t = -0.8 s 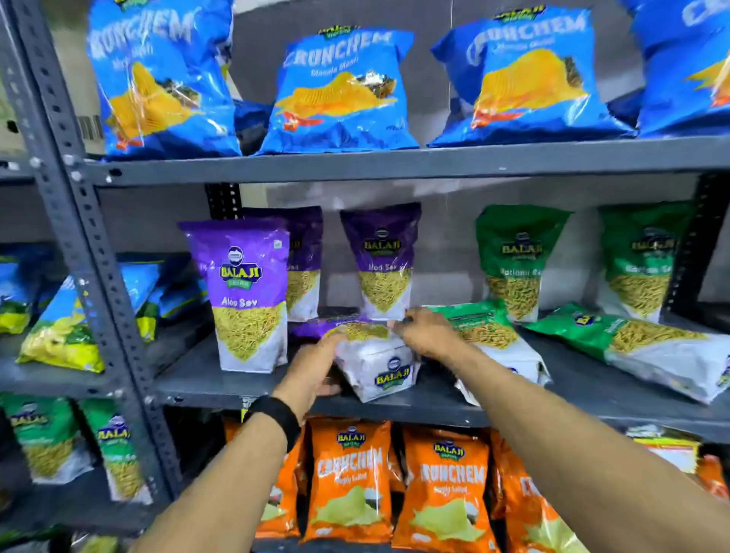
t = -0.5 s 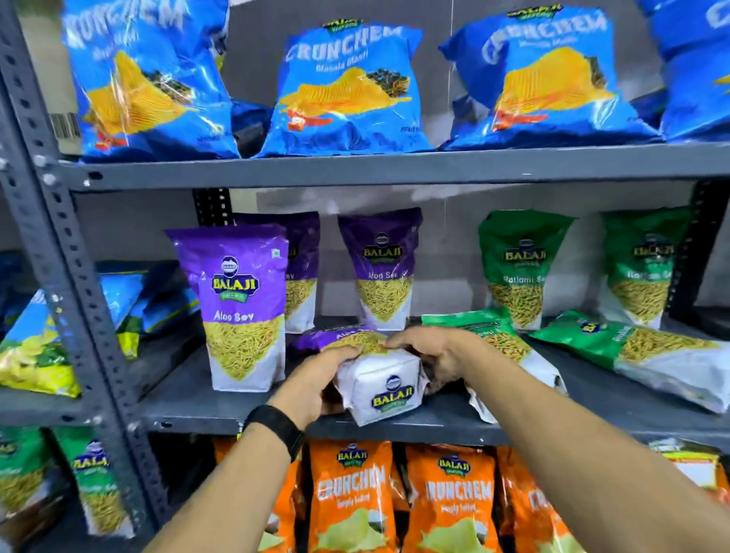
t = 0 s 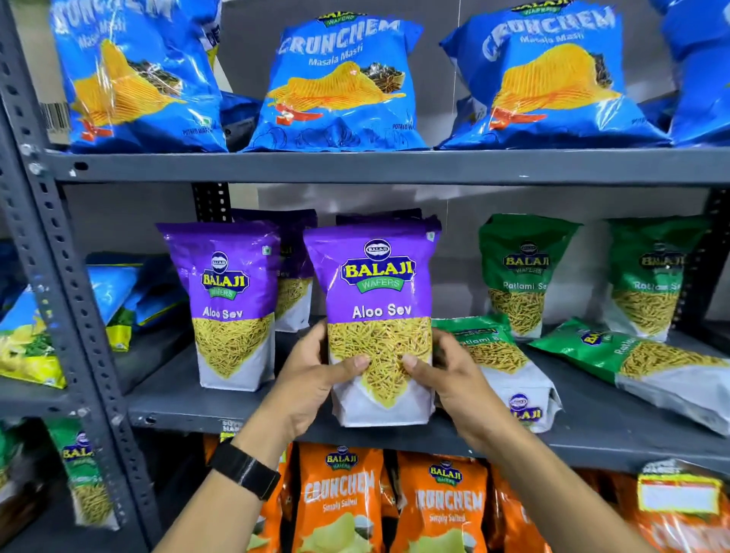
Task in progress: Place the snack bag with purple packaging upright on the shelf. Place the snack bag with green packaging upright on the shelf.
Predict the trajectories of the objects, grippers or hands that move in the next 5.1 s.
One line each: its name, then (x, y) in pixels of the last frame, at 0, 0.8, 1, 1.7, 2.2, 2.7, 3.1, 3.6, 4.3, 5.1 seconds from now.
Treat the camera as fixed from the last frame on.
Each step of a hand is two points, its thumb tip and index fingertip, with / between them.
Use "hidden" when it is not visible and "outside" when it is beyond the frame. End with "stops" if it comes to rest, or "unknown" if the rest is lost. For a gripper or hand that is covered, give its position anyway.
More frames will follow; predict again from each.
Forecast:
purple Aloo Sev bag: (378, 322) (362, 311) (361, 309) (354, 310) stops
green Ratlami Sev bag: (498, 367) (498, 367) (498, 367) (499, 370) (548, 337) (560, 347) (520, 319) (530, 315) stops
green Ratlami Sev bag: (644, 365) (644, 365) (644, 365) (644, 365) (644, 365) (644, 365) (644, 365) (644, 365) (670, 389) (689, 333)
left hand: (368, 368)/(358, 329) (355, 347)/(348, 316) (353, 354)/(346, 316) (492, 355)/(481, 376) (528, 384)/(498, 354) (533, 404)/(511, 361) (504, 356)/(487, 327) (514, 380)/(519, 353) (710, 397)/(700, 405) (697, 397)/(686, 363)
right hand: (404, 361)/(408, 338) (378, 349)/(391, 324) (380, 347)/(394, 317) (503, 354)/(510, 376) (570, 375)/(567, 347) (586, 400)/(584, 357) (534, 359)/(541, 327) (658, 322)/(656, 300) (725, 382)/(727, 414) outside

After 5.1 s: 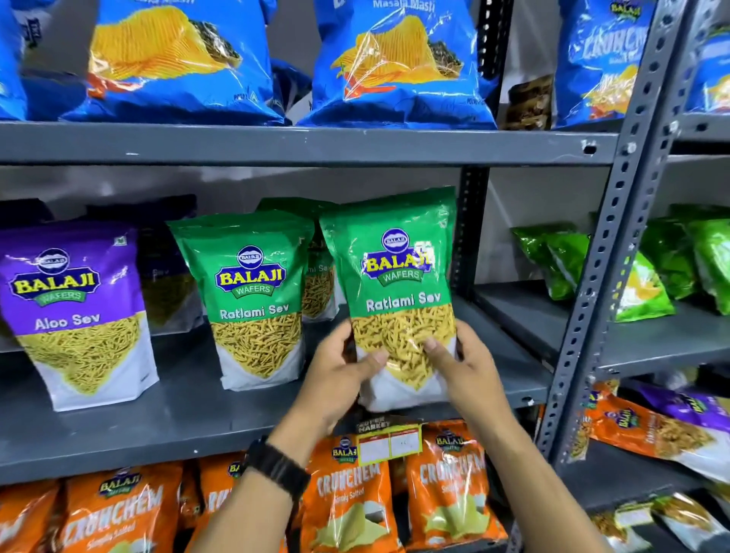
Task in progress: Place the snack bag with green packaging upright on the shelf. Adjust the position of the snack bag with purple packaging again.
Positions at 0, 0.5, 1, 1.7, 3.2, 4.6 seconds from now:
purple Aloo Sev bag: (71, 316) (71, 316) (71, 316) (71, 316) (81, 317) (105, 321)
green Ratlami Sev bag: (251, 301) (251, 301) (251, 301) (253, 302) (355, 300) (355, 300)
green Ratlami Sev bag: (398, 301) (399, 289) (453, 286) (454, 287) (454, 287) hidden
left hand: (381, 359)/(379, 330) (377, 355)/(367, 326) (434, 351)/(424, 332) (230, 375)/(208, 340) (44, 398)/(13, 361) outside
right hand: (428, 344)/(426, 328) (403, 345)/(415, 316) (457, 339)/(467, 311) (294, 377)/(315, 319) (96, 405)/(142, 334) outside

